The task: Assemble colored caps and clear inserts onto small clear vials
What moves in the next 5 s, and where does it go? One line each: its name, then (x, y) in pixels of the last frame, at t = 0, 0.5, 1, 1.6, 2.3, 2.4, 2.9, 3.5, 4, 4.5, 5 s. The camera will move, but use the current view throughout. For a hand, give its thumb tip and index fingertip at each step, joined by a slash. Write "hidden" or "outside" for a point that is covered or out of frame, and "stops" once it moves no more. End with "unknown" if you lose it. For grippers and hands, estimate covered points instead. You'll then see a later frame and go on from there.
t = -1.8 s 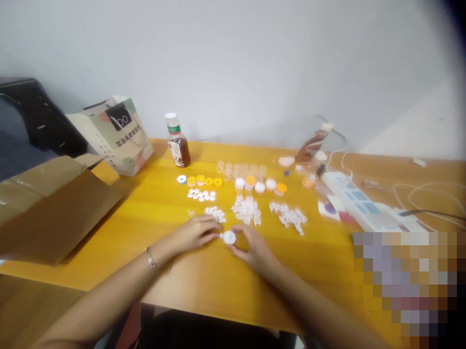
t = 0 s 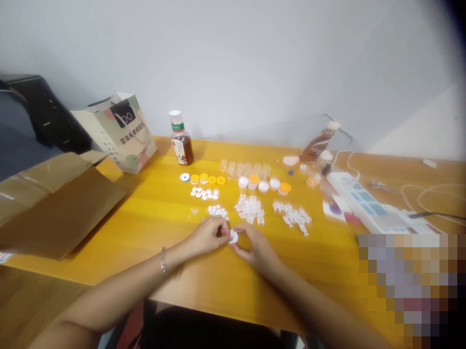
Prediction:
round white plastic base: (234, 238) (233, 238) (235, 233) (235, 229) (232, 234) (231, 237) (232, 236) (234, 230) (238, 228) (238, 228) (244, 222)
orange cap: (253, 179) (253, 179) (253, 179) (253, 179) (253, 179) (253, 179) (253, 179) (253, 179) (253, 179) (255, 178) (231, 201)
left hand: (229, 236)/(227, 236) (232, 235)/(234, 238) (231, 232)/(234, 232) (225, 225)/(232, 222) (228, 231)/(232, 230) (226, 233)/(232, 232) (224, 235)/(232, 233) (223, 218)/(231, 214) (245, 184)/(247, 183) (251, 180)/(252, 183) (225, 201)/(228, 195)
right hand: (236, 243)/(234, 232) (236, 243)/(234, 232) (233, 242)/(232, 228) (235, 235)/(236, 222) (231, 242)/(226, 225) (231, 243)/(225, 226) (233, 245)/(227, 228) (235, 239)/(235, 226) (238, 238)/(239, 223) (238, 238)/(239, 223) (243, 230)/(245, 216)

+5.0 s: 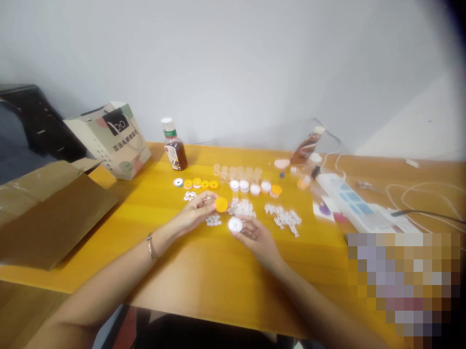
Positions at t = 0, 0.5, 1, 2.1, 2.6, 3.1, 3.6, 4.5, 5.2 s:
orange cap: (221, 205) (226, 221) (230, 226) (230, 235) (229, 232) (224, 236) (223, 243) stops
left hand: (216, 204)/(219, 199) (223, 223)/(230, 214) (230, 232)/(236, 221) (228, 239)/(236, 230) (228, 236)/(232, 231) (225, 246)/(230, 234) (220, 248)/(229, 245) (232, 221)/(235, 216) (232, 223)/(231, 225)
right hand: (234, 233)/(236, 219) (234, 233)/(237, 222) (233, 236)/(234, 225) (230, 243)/(231, 234) (229, 240)/(230, 231) (227, 244)/(235, 230) (267, 209)/(268, 202) (244, 231)/(236, 231) (237, 225)/(242, 218)

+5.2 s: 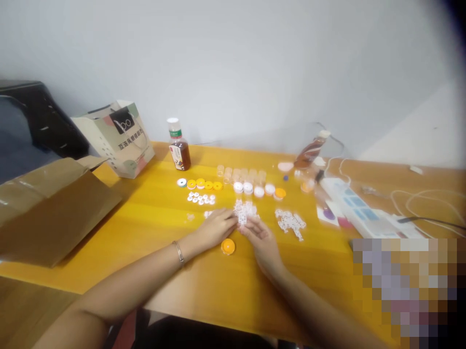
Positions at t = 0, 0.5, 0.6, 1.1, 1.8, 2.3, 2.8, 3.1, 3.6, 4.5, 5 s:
left hand: (236, 225)/(235, 227) (230, 221)/(229, 222) (226, 217)/(224, 218) (228, 218)/(228, 221) (230, 220)/(230, 223) (228, 221)/(229, 223) (229, 221)/(230, 219) (232, 222)/(232, 224) (231, 220)/(234, 220) (235, 215)/(235, 213) (227, 214)/(230, 207)
right hand: (241, 228)/(247, 220) (243, 228)/(246, 225) (241, 228)/(244, 224) (235, 228)/(237, 224) (233, 232)/(234, 227) (234, 230)/(234, 228) (237, 228)/(235, 229) (237, 230)/(235, 231) stops

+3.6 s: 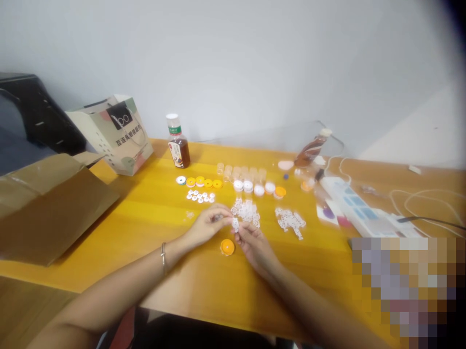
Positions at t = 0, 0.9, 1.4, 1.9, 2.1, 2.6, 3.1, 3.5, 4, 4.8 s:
orange cap: (227, 247) (227, 247) (227, 247) (227, 247) (227, 247) (227, 247) (227, 247) (227, 247) (227, 247) (232, 232)
small translucent insert: hidden (233, 210) (226, 210) (229, 220) (230, 221) (231, 225) (231, 223) (235, 220) (233, 221) (230, 223)
left hand: (231, 218)/(234, 218) (234, 214)/(235, 211) (227, 212)/(230, 205) (228, 222)/(232, 218) (229, 222)/(234, 219) (229, 225)/(236, 224) (230, 225)/(237, 221) (234, 221)/(233, 221) stops
right hand: (240, 228)/(239, 226) (235, 231)/(239, 230) (235, 231)/(238, 229) (234, 231)/(235, 232) (231, 233)/(234, 234) (231, 235)/(234, 237) (235, 228)/(233, 235) (237, 227)/(234, 230) (235, 227)/(235, 231) (231, 235)/(230, 228)

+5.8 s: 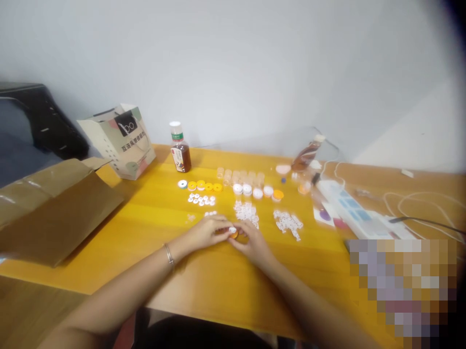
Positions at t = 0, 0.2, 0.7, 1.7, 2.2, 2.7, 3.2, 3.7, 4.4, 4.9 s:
small clear vial: (221, 174) (221, 174) (221, 174) (221, 174) (221, 174) (220, 172) (233, 215) (235, 222) stops
left hand: (232, 234)/(236, 233) (232, 233)/(235, 231) (232, 228)/(232, 227) (236, 230)/(234, 229) (219, 177)/(220, 173) (219, 173)/(218, 170) (232, 219)/(234, 211) (235, 224)/(236, 217) (235, 225)/(237, 221) (237, 225)/(232, 221)

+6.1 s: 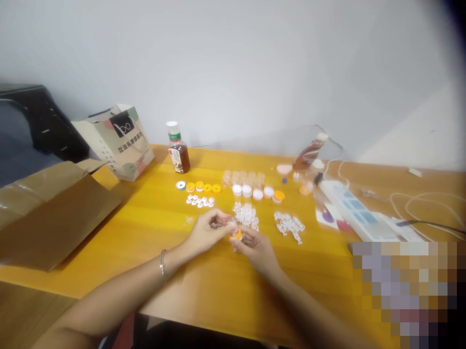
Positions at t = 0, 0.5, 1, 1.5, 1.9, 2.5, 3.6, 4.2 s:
left hand: (235, 226)/(229, 221) (230, 227)/(235, 219) (233, 227)/(228, 222) (236, 230)/(232, 221) (230, 226)/(239, 218) (234, 229)/(235, 220) (233, 225)/(233, 217) (228, 218)/(235, 209)
right hand: (232, 239)/(230, 232) (237, 240)/(234, 246) (232, 239)/(229, 236) (233, 239)/(231, 232) (237, 238)/(234, 245) (235, 239)/(232, 240) stops

